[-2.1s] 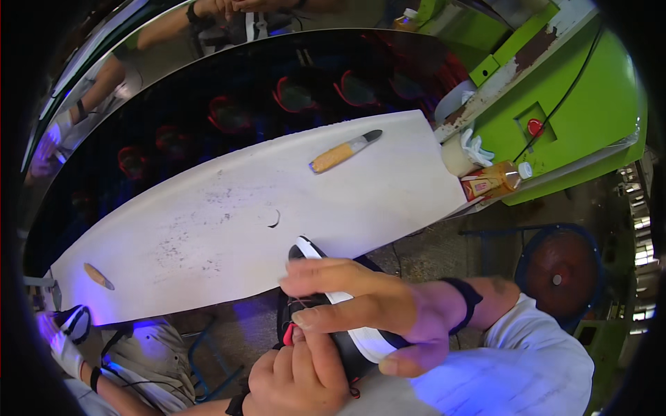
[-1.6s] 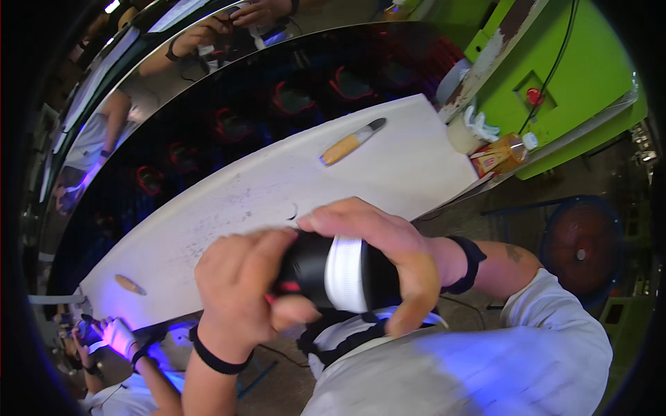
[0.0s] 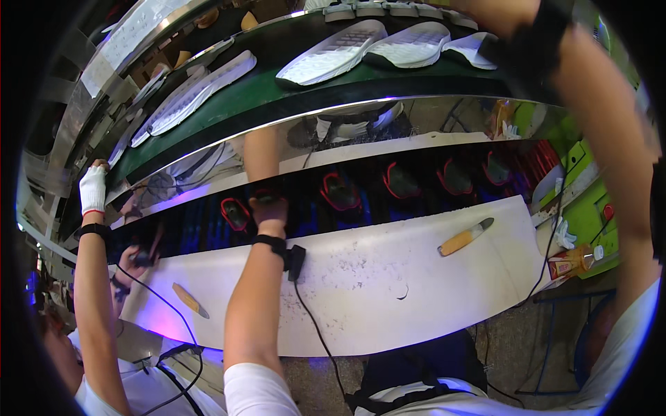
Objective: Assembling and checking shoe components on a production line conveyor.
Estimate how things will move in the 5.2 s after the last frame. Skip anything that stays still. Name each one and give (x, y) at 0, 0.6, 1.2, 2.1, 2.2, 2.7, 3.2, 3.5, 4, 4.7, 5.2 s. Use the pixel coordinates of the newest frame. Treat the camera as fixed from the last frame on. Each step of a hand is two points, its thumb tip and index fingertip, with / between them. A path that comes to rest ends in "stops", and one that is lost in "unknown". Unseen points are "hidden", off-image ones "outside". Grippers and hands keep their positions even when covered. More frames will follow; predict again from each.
black shoe upper with pink laces: (267, 203) (350, 307) (376, 282) (459, 348) (458, 350) (459, 355) (467, 335) (469, 324) (473, 295) (432, 367) (443, 355)
white shoe sole with dark tread: hidden (287, 59) (485, 337) (472, 374) (466, 382) (467, 390) (486, 372) (491, 356) (498, 315) (428, 401) (427, 405)
left hand: (277, 195)/(262, 192) (311, 289)/(301, 269) (392, 300)/(375, 275) (454, 390)/(424, 386) (452, 396)/(421, 392) (457, 400)/(426, 401) (474, 378)/(463, 375) (466, 361)/(459, 355) (480, 329)/(476, 323) outside/(373, 404) outside/(383, 415)
right hand: (334, 7)/outside (313, 71)/(317, 73) (503, 326)/(498, 325) (474, 390)/(487, 363) (473, 397)/(486, 370) (473, 402)/(489, 372) (508, 342)/(484, 346) (527, 317)/(500, 330) (502, 312)/(516, 281) (426, 401)/(444, 379) (427, 408)/(447, 385)

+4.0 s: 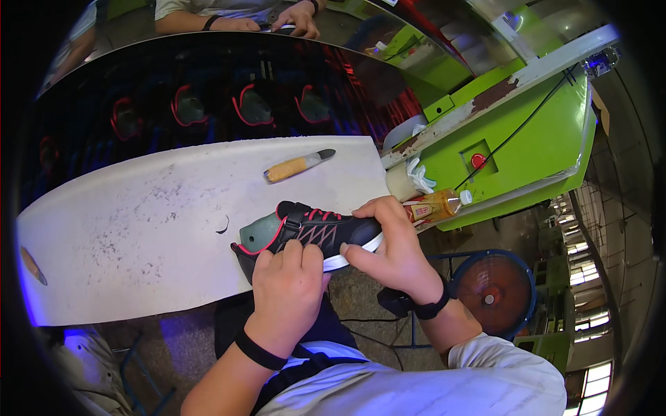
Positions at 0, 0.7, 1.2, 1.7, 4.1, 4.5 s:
black shoe upper with pink laces: (307, 234) (237, 328) (236, 317) (202, 311) (296, 280) (305, 316)
white shoe sole with dark tread: (343, 258) (269, 378) (269, 384) (229, 359) (313, 242) (341, 316)
left hand: (323, 277)/(314, 267) outside/(191, 387) outside/(205, 404) (228, 387)/(177, 353) (299, 304)/(246, 237) (348, 348)/(273, 310)
right hand: (348, 253)/(361, 216) (271, 377)/(281, 345) (275, 388)/(287, 353) (239, 348)/(239, 315) (359, 221)/(290, 172) (388, 354)/(326, 301)

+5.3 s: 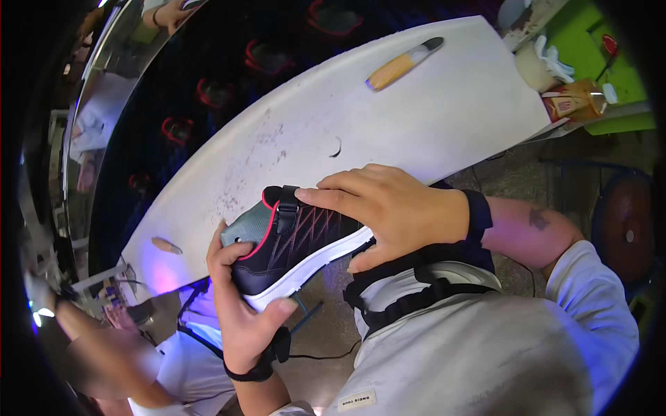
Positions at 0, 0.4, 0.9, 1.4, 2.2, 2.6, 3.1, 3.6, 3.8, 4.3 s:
white shoe sole with dark tread: (312, 266) (304, 255) hidden hidden hidden hidden hidden hidden hidden hidden
black shoe upper with pink laces: (215, 95) (215, 95) (215, 95) (205, 102) (283, 186) (273, 194) (354, 220) (370, 248) (371, 249) (395, 224)
white shoe sole with dark tread: hidden hidden hidden outside (350, 89) (408, 188) (380, 230) (395, 299) (400, 306) (439, 278)
left hand: (284, 301)/(246, 247) (244, 265)/(232, 233) (200, 115)/(200, 118) (217, 94)/(191, 90) (348, 228)/(328, 183) (287, 198)/(252, 172) (387, 304)/(340, 283) (398, 329)/(347, 324) (402, 332)/(351, 329) (435, 300)/(392, 296)
right hand: (357, 259)/(305, 194) (343, 248)/(303, 191) unknown

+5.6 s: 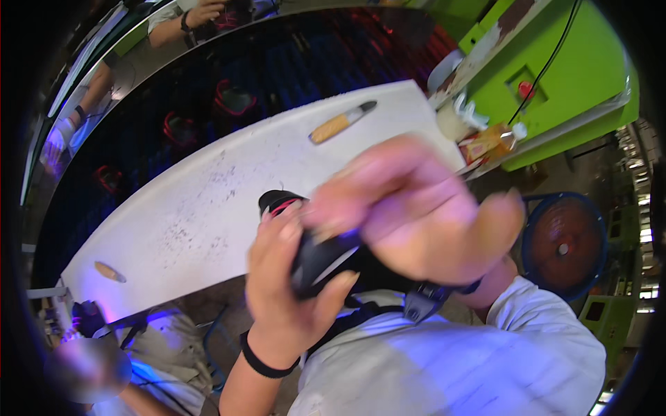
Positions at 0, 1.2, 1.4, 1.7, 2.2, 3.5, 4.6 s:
black shoe upper with pink laces: (297, 229) (268, 277) (258, 271) (240, 270) (278, 198) (236, 235) (333, 266)
white shoe sole with dark tread: (331, 260) (286, 323) (277, 318) (247, 315) (326, 220) (244, 204) (370, 275)
left hand: (344, 278)/(295, 238) (298, 348)/(232, 314) (280, 346)/(229, 318) (245, 322)/(198, 280) (280, 280)/(220, 211) (271, 253)/(220, 212) (358, 298)/(319, 269)
right hand: (461, 257)/(341, 197) (306, 314)/(309, 285) (294, 308)/(296, 278) (266, 311)/(261, 285) (322, 167)/(310, 127) (238, 168)/(220, 161) (399, 300)/(342, 266)

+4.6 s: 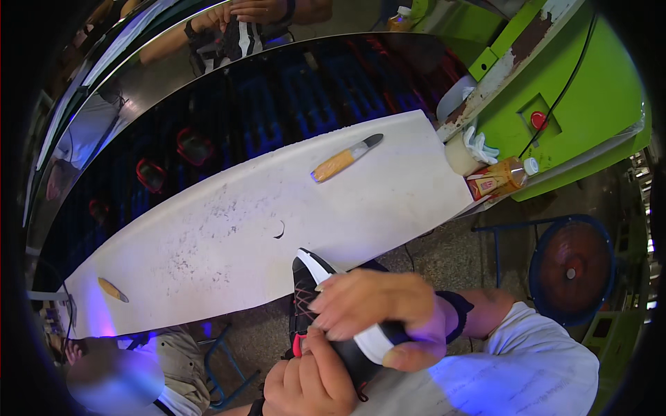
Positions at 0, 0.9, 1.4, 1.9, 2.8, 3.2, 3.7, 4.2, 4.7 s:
black shoe upper with pink laces: (328, 322) (235, 293) hidden hidden hidden hidden hidden hidden hidden
white shoe sole with dark tread: (364, 333) (256, 319) hidden hidden hidden hidden hidden hidden hidden
black shoe upper with pink laces: (195, 147) (195, 147) (195, 147) (174, 152) (230, 258) (219, 237) (285, 284) (304, 315) (314, 317)
white shoe sole with dark tread: (145, 36) (145, 36) (145, 36) (145, 36) (332, 149) (370, 253) (313, 293) (329, 348) (347, 365)
left hand: (353, 350)/(314, 323) (207, 322)/(197, 304) (176, 166)/(170, 168) (188, 146)/(155, 151) (287, 300)/(266, 261) (223, 244)/(209, 223) (281, 355)/(242, 303) (327, 381)/(285, 370) (336, 373)/(297, 374)
right hand: (390, 361)/(336, 325) (289, 312)/(263, 255) unknown

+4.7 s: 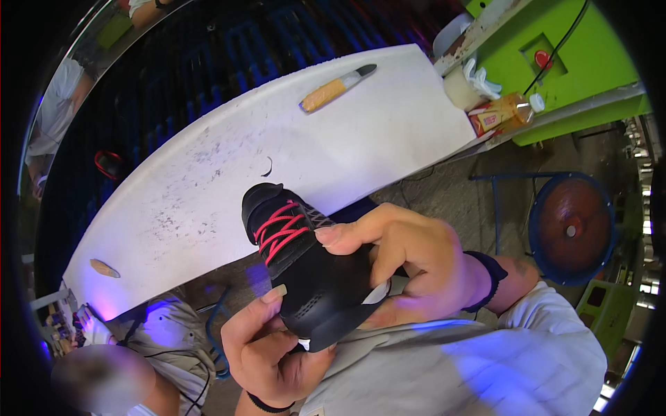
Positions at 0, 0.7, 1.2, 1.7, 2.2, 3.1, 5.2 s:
black shoe upper with pink laces: (307, 260) (352, 190) (352, 168) (259, 288) (267, 277) (260, 269) (238, 263)
white shoe sole with dark tread: (349, 317) (399, 224) (392, 186) (289, 319) (300, 335) (290, 341) (249, 307)
left hand: (336, 328)/(291, 331) (357, 246)/(336, 238) (371, 214)/(354, 206) (308, 335)/(229, 317) (326, 372)/(240, 333) (321, 373)/(243, 334) (247, 317)/(205, 278)
right hand: (362, 330)/(363, 268) (438, 145)/(402, 174) (399, 179)/(404, 133) (319, 348)/(283, 279) (309, 328)/(307, 304) (302, 318)/(312, 303) (260, 303)/(248, 280)

